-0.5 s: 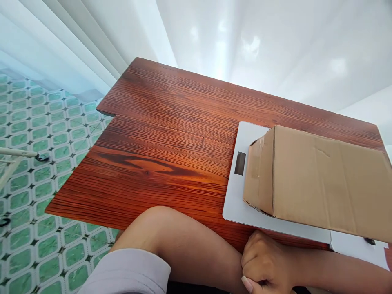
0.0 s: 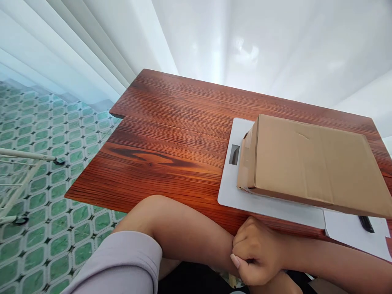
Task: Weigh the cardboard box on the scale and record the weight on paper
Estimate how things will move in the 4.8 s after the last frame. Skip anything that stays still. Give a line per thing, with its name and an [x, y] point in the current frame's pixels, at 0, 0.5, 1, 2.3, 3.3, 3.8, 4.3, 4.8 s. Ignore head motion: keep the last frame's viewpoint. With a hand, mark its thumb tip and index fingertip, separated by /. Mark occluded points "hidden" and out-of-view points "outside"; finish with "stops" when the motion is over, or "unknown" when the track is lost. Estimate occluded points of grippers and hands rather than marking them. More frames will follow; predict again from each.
brown cardboard box: [309, 165] [309, 165] [309, 165] [297, 162] [294, 159] [238, 141] [173, 130] [174, 135]
right hand: [238, 262]/[252, 261] [224, 253]/[237, 249] [332, 271]/[319, 261] [362, 188]/[359, 157] [369, 195]/[356, 157] [298, 166]/[298, 125] [208, 145]/[219, 112] [202, 148]/[209, 119]

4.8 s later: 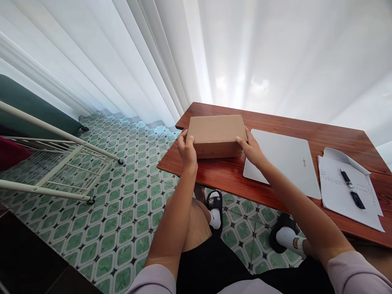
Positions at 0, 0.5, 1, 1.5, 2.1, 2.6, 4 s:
brown cardboard box: [216, 136] [215, 137] [209, 139] stops
black pen: [352, 189] [352, 189] [352, 189] [352, 189] [351, 185] outside [391, 186]
left hand: [191, 137]/[189, 132] [191, 140]/[188, 133] [220, 149]/[215, 136] [320, 188]/[334, 197] [376, 247]/[380, 243] [360, 231]/[368, 231] [355, 230]/[364, 232]
right hand: [237, 138]/[239, 125] [235, 140]/[239, 126] [269, 143]/[272, 126] [364, 159]/[352, 154] [345, 182]/[342, 178] [370, 172]/[363, 180] [350, 173]/[358, 185]

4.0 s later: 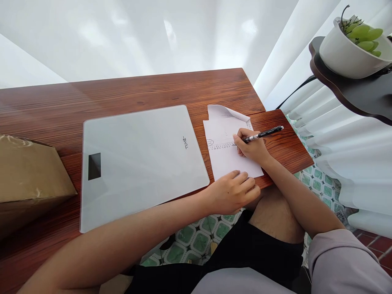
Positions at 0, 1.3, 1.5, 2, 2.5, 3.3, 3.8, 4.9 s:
brown cardboard box: [21, 184] [21, 184] [21, 184] [21, 184] [21, 184] [21, 184] [21, 184] [7, 183]
black pen: [260, 135] [258, 133] [260, 133] [265, 136] [236, 134] stops
left hand: [247, 195]/[253, 190] [246, 194]/[251, 191] [247, 194]/[251, 191] [246, 194]/[251, 190] [247, 194]/[251, 190] [255, 199]/[257, 196] [214, 208]/[214, 199] unknown
right hand: [232, 135]/[241, 144] [233, 136]/[242, 145] [234, 136]/[243, 145] [236, 133]/[245, 143] [248, 132]/[245, 124] [246, 129]/[239, 123] [200, 131]/[210, 147] outside

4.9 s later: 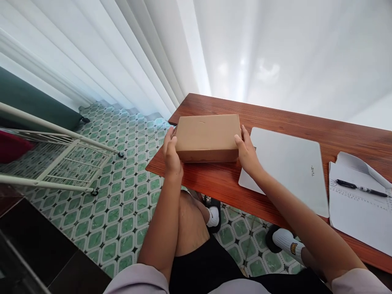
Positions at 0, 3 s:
brown cardboard box: [208, 137] [316, 156]
left hand: [175, 137]/[173, 126] [273, 150]/[272, 136]
right hand: [235, 135]/[241, 124] [370, 172]/[352, 151]

